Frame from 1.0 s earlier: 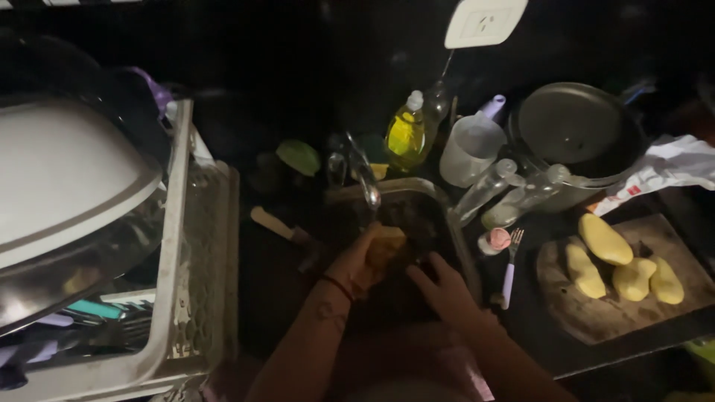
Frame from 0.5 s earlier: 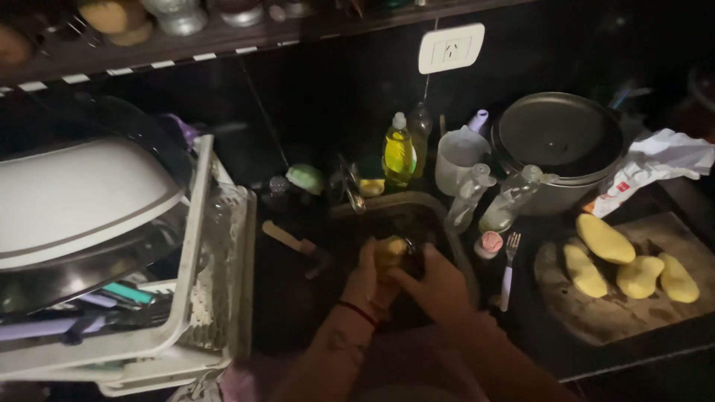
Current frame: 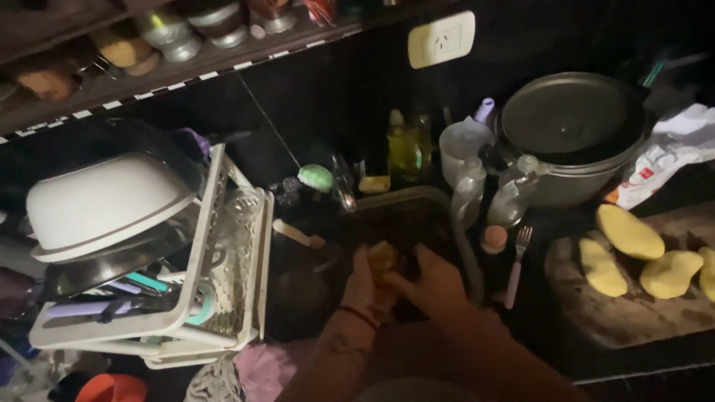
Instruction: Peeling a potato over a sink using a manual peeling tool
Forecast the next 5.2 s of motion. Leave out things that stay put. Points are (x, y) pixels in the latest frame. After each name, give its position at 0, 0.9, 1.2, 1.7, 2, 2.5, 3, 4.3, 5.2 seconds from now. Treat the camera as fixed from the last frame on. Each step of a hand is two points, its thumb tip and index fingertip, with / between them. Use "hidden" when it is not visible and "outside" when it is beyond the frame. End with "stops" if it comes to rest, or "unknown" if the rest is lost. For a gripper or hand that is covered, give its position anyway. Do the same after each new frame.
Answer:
partly peeled potato: (382, 264) (378, 269) (369, 255) (372, 260) (358, 254) (360, 246) (372, 255) (369, 258) (370, 251)
dark vegetable peeler: (408, 262) (397, 260) (401, 273) (395, 255) (392, 280) (404, 249) (394, 247) (388, 246) (393, 264)
left hand: (364, 243)/(387, 253) (367, 238)/(369, 253) (354, 240)/(364, 245) (356, 239)/(363, 244) (349, 254)/(349, 246) (352, 228)/(351, 237) (374, 227)/(374, 237) (358, 227)/(369, 234) (374, 230)/(374, 234)
right hand: (386, 272)/(417, 247) (379, 299)/(398, 254) (388, 287)/(396, 272) (376, 276)/(395, 260) (383, 284)/(385, 266) (380, 246)/(411, 241) (370, 264)/(397, 239) (362, 267)/(392, 234) (377, 267)/(388, 250)

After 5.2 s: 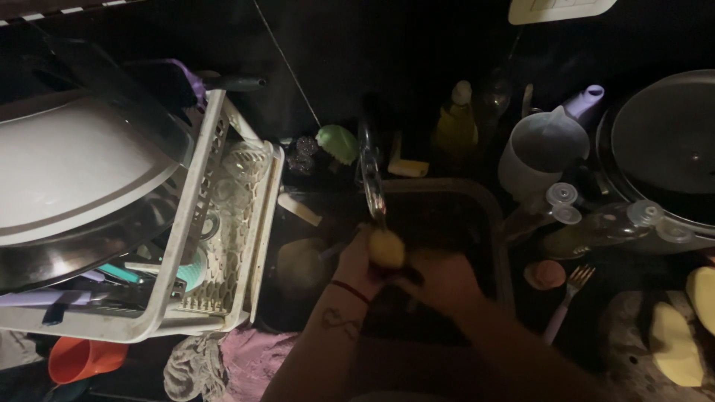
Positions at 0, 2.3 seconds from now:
left hand: (397, 228)/(395, 226) (367, 222)/(384, 232)
right hand: (393, 276)/(409, 253) (406, 268)/(417, 260)

